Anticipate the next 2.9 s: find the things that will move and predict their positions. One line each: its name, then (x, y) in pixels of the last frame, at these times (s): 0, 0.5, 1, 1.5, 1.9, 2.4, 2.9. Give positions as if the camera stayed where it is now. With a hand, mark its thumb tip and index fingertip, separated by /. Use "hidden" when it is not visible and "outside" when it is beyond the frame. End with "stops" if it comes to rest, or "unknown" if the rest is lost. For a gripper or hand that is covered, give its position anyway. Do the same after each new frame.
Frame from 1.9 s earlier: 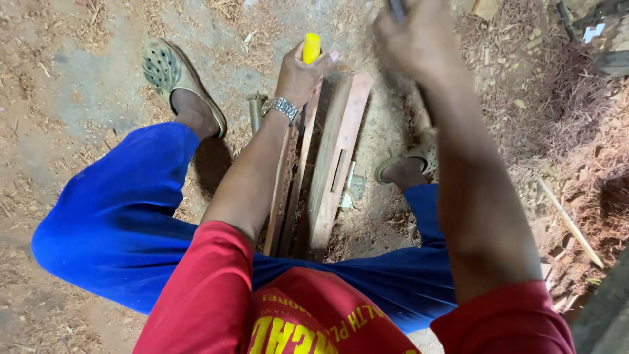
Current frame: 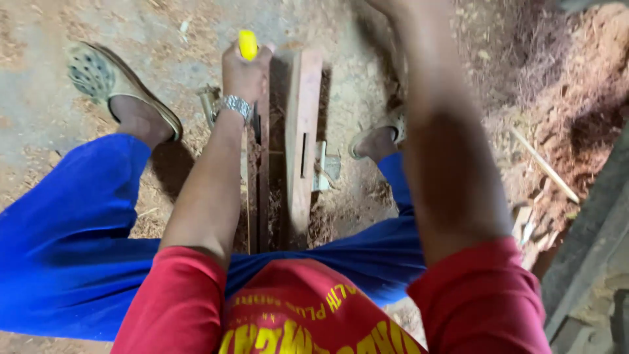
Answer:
yellow-handled chisel: (250, 57) (268, 75) (250, 144) (303, 165) (258, 177) (269, 178) (265, 181)
claw hammer: hidden (324, 26) (376, 118) (341, 161) (271, 173) (287, 176) (285, 183)
small pale flat strip: (320, 166) (320, 166) (320, 166) (320, 166) (320, 166) (363, 178) (363, 167)
left hand: (274, 46)/(265, 47) (286, 69)/(278, 73) (270, 132)/(260, 140) (328, 167)/(320, 149) (260, 155)/(251, 145) (277, 155)/(272, 145) (269, 157)/(266, 150)

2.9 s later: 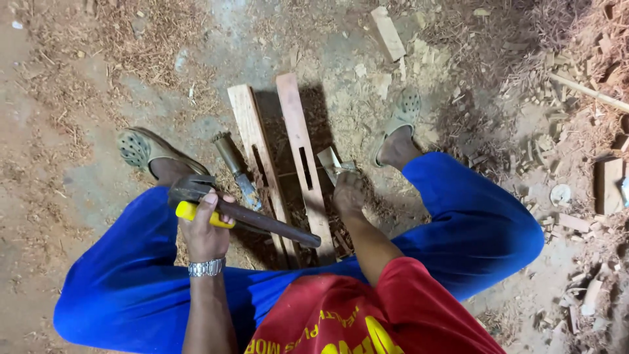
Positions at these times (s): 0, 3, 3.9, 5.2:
yellow-handled chisel: (216, 218) hidden (169, 218) (195, 187)
claw hammer: (239, 213) (295, 235) (552, 267) (389, 265)
left hand: (211, 195)/(210, 187) (180, 201)/(178, 203) (194, 197)/(188, 206) (219, 193)/(205, 183)
right hand: (343, 185)/(346, 171) (308, 300)/(321, 263) (494, 274)/(498, 286) (357, 265)/(367, 269)

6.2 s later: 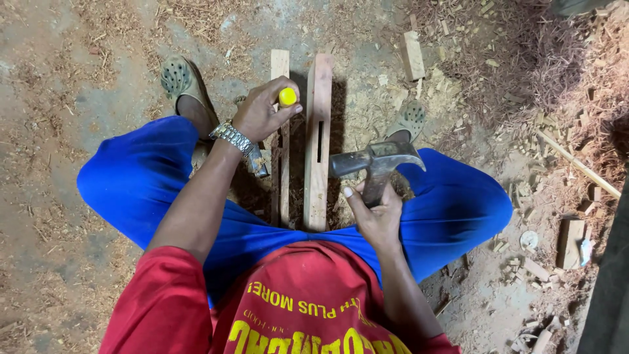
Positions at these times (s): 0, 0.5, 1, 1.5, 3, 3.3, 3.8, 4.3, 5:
yellow-handled chisel: (287, 98) (282, 97) (284, 101) (287, 102) (292, 108) (293, 104) (291, 101) (286, 108) (281, 154)
claw hammer: (375, 183) (369, 179) (368, 179) (367, 180) (318, 125) (387, 174) (368, 132) (347, 120) (341, 146)
left hand: (301, 109)/(294, 96) (298, 109)/(290, 98) (299, 110)/(290, 99) (301, 112)/(294, 101) (301, 119)/(299, 101) (306, 111)/(300, 92) (303, 114)/(298, 99) (298, 116)/(294, 97) (305, 156)/(291, 160)
right hand: (349, 190)/(360, 193) (343, 186)/(352, 186) (342, 186)/(353, 188) (342, 185)/(352, 188) (322, 152)/(326, 133) (335, 151)/(353, 134) (332, 144)/(345, 129) (330, 148)/(337, 138) (326, 167)/(334, 158)

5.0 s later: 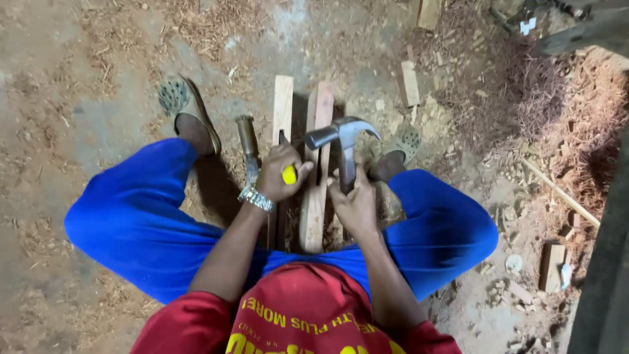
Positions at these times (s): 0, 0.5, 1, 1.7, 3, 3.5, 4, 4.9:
yellow-handled chisel: (287, 165) (270, 80) (258, 112) (268, 116) hidden (272, 160) (263, 113) (313, 114)
claw hammer: (347, 162) (362, 173) (369, 167) (337, 155) (304, 142) (359, 160) (375, 182) (384, 193)
left hand: (310, 169)/(297, 172) (293, 73)/(282, 87) (283, 104)/(272, 113) (292, 106)/(280, 115) (291, 118)/(291, 121) (289, 156)/(285, 159) (288, 103)/(275, 112) (332, 129)/(315, 127)
right hand: (331, 181)/(340, 173) (343, 188)/(351, 180) (345, 180)/(355, 175) (308, 170)/(330, 157) (308, 161)/(314, 135) (348, 181)/(360, 172) (355, 192)/(369, 191) (360, 195)/(373, 196)

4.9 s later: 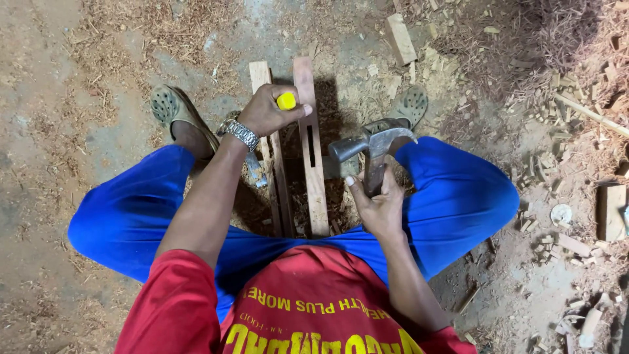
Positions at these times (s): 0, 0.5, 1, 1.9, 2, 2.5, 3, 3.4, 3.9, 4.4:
yellow-handled chisel: (286, 102) (298, 112) (293, 112) (292, 115) (289, 116) (242, 126) (218, 133) (219, 136) (241, 128) (254, 132)
claw hammer: (374, 169) (380, 165) (326, 141) (377, 177) (320, 146) (369, 163) (368, 163) (370, 162) (360, 162) (328, 131)
left hand: (310, 114)/(293, 115) (317, 121)/(300, 122) (300, 126)/(309, 116) (313, 126)/(297, 127) (305, 127)/(306, 120) (266, 116)/(260, 128) (226, 114)/(204, 111) (229, 112)/(225, 121) (264, 118)/(253, 128) (274, 123)/(265, 132)
right hand: (351, 177)/(364, 175) (351, 172)/(364, 171) (330, 166)/(338, 150) (336, 152)/(352, 146) (324, 164)/(337, 155) (345, 172)/(357, 167) (342, 173)/(352, 164) (346, 172)/(355, 165) (336, 174)/(345, 167) (286, 152)/(303, 129)

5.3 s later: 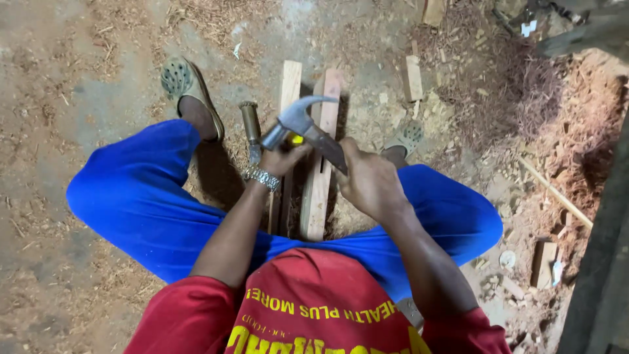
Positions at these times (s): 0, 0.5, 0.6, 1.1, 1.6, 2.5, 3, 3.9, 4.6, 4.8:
yellow-handled chisel: (296, 141) (302, 147) (299, 135) (310, 190) (294, 196) (276, 197) (257, 127) (272, 137) stops
claw hammer: (324, 145) (335, 154) (345, 160) (368, 174) (362, 219) (407, 191) (399, 185) (395, 185) (400, 197) (393, 198)
wide chisel with wooden handle: (252, 136) (252, 136) (252, 136) (252, 136) (252, 136) (252, 136) (252, 136) (237, 102) (330, 104) (331, 116)
left hand: (312, 136)/(308, 123) (315, 150)/(308, 142) (315, 144)/(310, 140) (318, 205)/(322, 193) (279, 214)/(302, 206) (288, 216)/(295, 210) (259, 128)/(237, 105) (246, 117)/(231, 106) (335, 126)/(322, 86) (349, 134)/(333, 102)
right hand: (342, 173)/(347, 150) (342, 185)/(350, 161) (341, 184)/(351, 165) (355, 191)/(365, 177) (350, 216)/(364, 200) (385, 183)/(389, 195) (377, 181)/(381, 193) (375, 186)/(380, 201) (375, 192)/(379, 202) (372, 191)/(373, 204)

